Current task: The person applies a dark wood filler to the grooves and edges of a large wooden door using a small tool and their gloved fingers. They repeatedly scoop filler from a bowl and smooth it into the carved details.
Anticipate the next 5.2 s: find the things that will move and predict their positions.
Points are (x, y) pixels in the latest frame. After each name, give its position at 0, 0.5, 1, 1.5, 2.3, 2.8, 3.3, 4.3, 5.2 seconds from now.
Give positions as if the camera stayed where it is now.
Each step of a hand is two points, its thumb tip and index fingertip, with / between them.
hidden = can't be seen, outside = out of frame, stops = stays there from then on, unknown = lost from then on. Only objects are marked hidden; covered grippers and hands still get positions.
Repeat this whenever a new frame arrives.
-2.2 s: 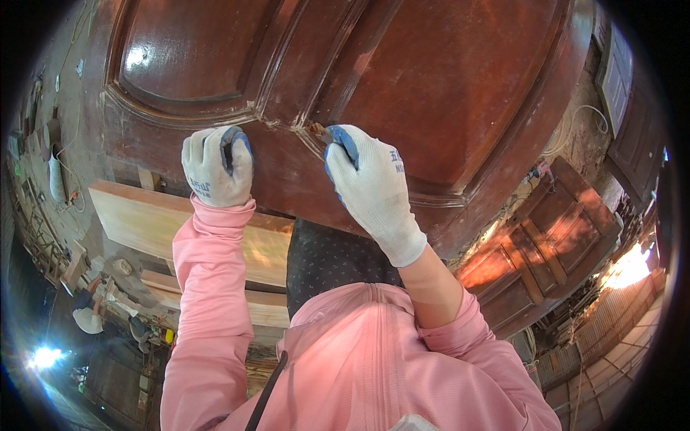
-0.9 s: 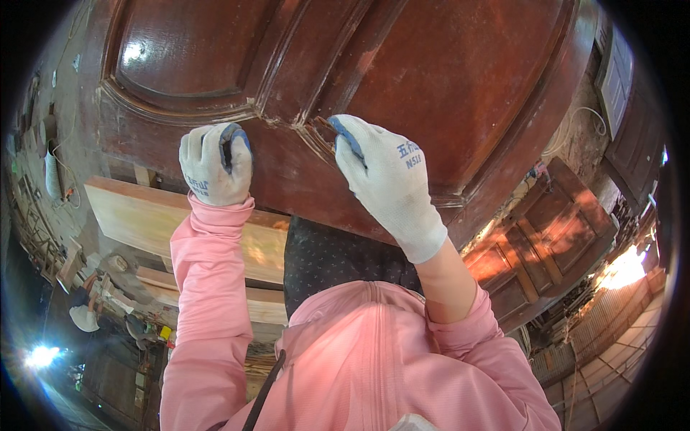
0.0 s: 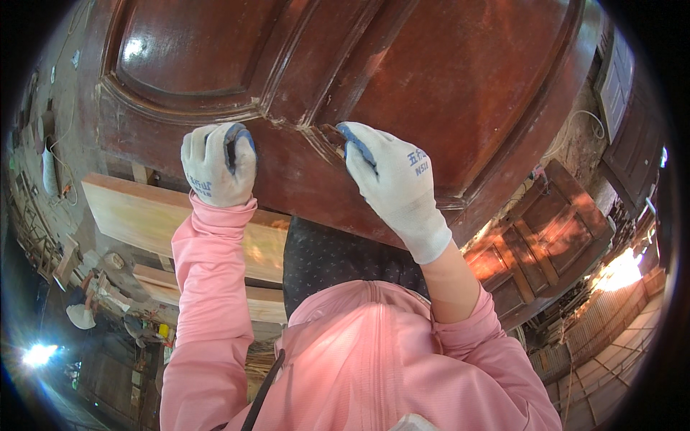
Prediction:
small flat filler scraper: (333, 135) (300, 95) (267, 102) (272, 103) (265, 100) (287, 104) (276, 106) (268, 101) (283, 98)
left hand: (241, 135)/(237, 126) (216, 140)/(209, 133) (226, 144)/(219, 134) (222, 144)/(216, 135) (226, 147)/(217, 133) (235, 139)/(218, 130) stops
right hand: (350, 149)/(347, 129) (334, 113)/(318, 88) (301, 92)/(276, 88) (314, 78)/(282, 88) (307, 105)/(271, 87) (338, 114)/(292, 97) (322, 97)/(283, 88) (284, 114)/(288, 101) (333, 85)/(287, 89)

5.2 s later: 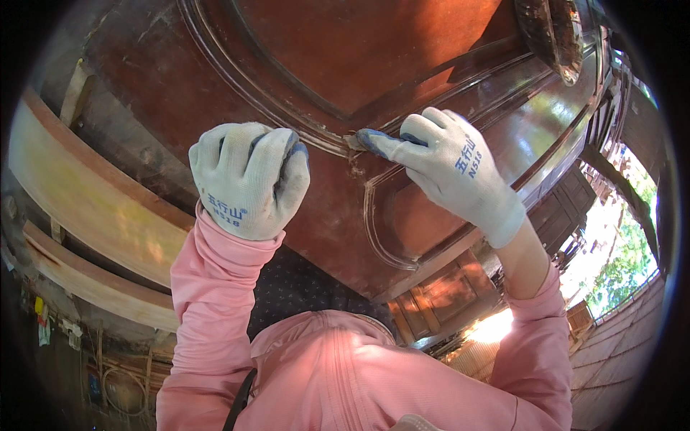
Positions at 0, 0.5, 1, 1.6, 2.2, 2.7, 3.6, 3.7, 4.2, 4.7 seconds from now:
small flat filler scraper: (355, 141) (355, 134) (350, 137) (353, 138) (351, 145) (351, 146) (349, 145) (350, 146) (361, 133) (371, 142)
left hand: (290, 150)/(287, 133) (285, 147)/(281, 131) (269, 149)/(278, 134) (285, 155)/(279, 136) (282, 157)/(281, 137) (286, 158)/(280, 139) (280, 157)/(280, 139) (272, 157)/(280, 138) (285, 157)/(282, 139) (309, 161)/(290, 133)
right hand: (407, 160)/(372, 140) (415, 136)/(371, 121) (406, 146)/(369, 129) (409, 136)/(370, 124) (408, 143)/(368, 136) (409, 141)/(371, 133) (407, 151)/(368, 134) (408, 150)/(370, 136) (413, 137)/(379, 118) (400, 164)/(375, 137)

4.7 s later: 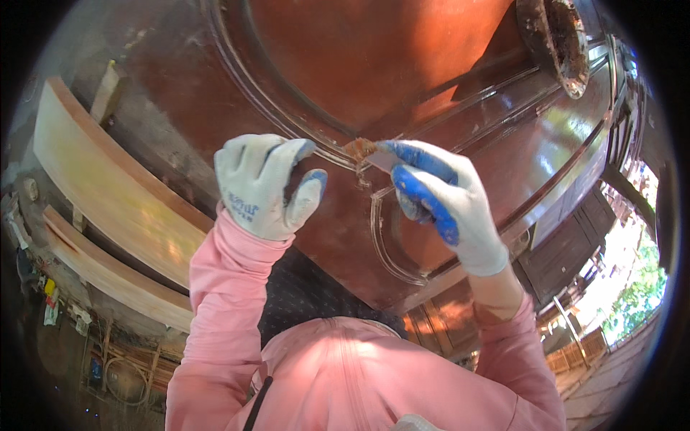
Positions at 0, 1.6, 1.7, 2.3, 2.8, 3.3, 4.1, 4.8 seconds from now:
small flat filler scraper: (375, 156) (488, 293) (486, 285) hidden outside (222, 7) outside outside
left hand: (322, 173)/(306, 147) (491, 375)/(517, 275) (480, 388)/(511, 270) unknown
right hand: (400, 176)/(380, 152) (468, 325)/(491, 292) (458, 324)/(485, 289) unknown

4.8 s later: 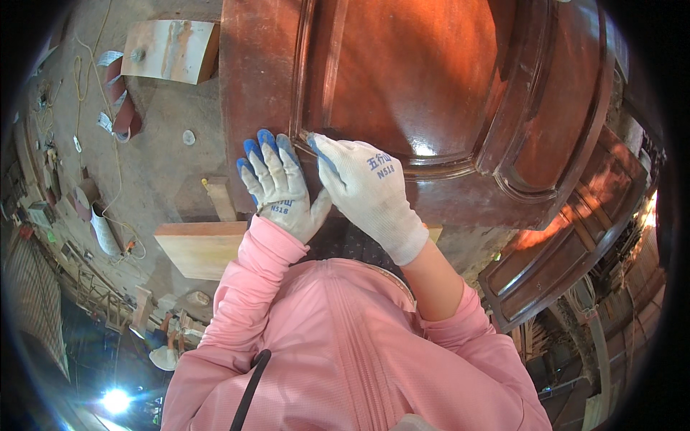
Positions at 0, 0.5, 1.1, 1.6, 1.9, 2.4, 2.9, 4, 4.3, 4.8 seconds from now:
small flat filler scraper: (306, 137) (314, 137) (312, 137) (306, 138) (309, 140) (308, 139) (367, 133) (536, 194) (544, 220) (550, 249)
round bowl of dark wood filler: outside outside outside outside outside outside outside outside outside (539, 121)
right hand: (323, 164)/(314, 138) (332, 156)/(329, 135) (332, 162)/(328, 134) (345, 158)/(320, 143) (352, 160)/(327, 145) (350, 159)/(321, 144) (394, 163)/(380, 133) (534, 213)/(537, 198) (551, 243)/(555, 234) (547, 256)/(549, 246)

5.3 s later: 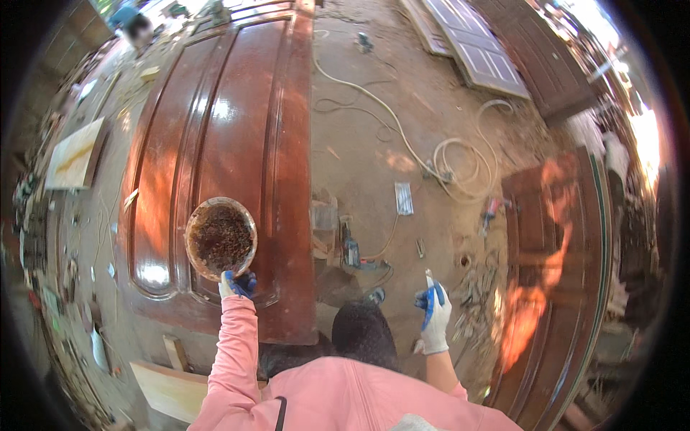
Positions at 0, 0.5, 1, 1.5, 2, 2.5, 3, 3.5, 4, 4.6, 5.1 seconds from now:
small flat filler scraper: (429, 279) (486, 245) (465, 144) (400, 33) (357, 6) (322, 9) (305, 13) (302, 20) (276, 11) (259, 27) (262, 34)
round bowl of dark wood filler: (221, 238) (218, 248) (225, 279) (234, 140) (247, 44) (245, 32) (245, 32) (245, 32) (246, 46) (254, 36) (257, 34)
left hand: (225, 268)/(235, 264) (214, 282)/(233, 272) (227, 310)/(235, 296) (247, 173)/(251, 173) (252, 66)/(251, 72) (285, 40)/(292, 44) (277, 33)/(289, 27) (289, 35)/(290, 38) (250, 66)/(240, 76) (253, 56)/(249, 68) (274, 47)/(267, 59)
right hand: (434, 287)/(430, 280) (489, 251)/(484, 249) (470, 147)/(466, 148) (412, 35)/(408, 36) (362, 4)/(360, 9) (327, 5)/(323, 12) (308, 7)/(307, 15) (308, 16)/(306, 19) (280, 7)/(277, 12) (263, 22)/(263, 25) (264, 29)/(266, 31)

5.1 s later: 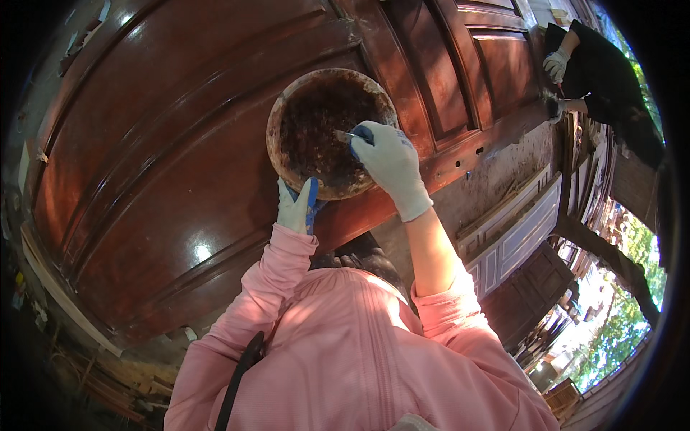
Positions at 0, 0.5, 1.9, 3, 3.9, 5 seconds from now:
small flat filler scraper: (344, 136) hidden (360, 150) (428, 155) (416, 165) (459, 152)
round bowl of dark wood filler: (332, 134) (332, 134) (332, 134) (302, 105) (300, 103) (284, 101)
left hand: (310, 181)/(294, 162) (311, 182)/(294, 160) (306, 179)/(292, 159) (269, 156)/(252, 143) (275, 150)/(252, 142) (264, 157)/(241, 151)
right hand: (356, 138)/(358, 135) (333, 139)/(336, 135) (382, 148)/(371, 147) (440, 167)/(432, 151) (418, 179)/(422, 167) (463, 164)/(463, 156)

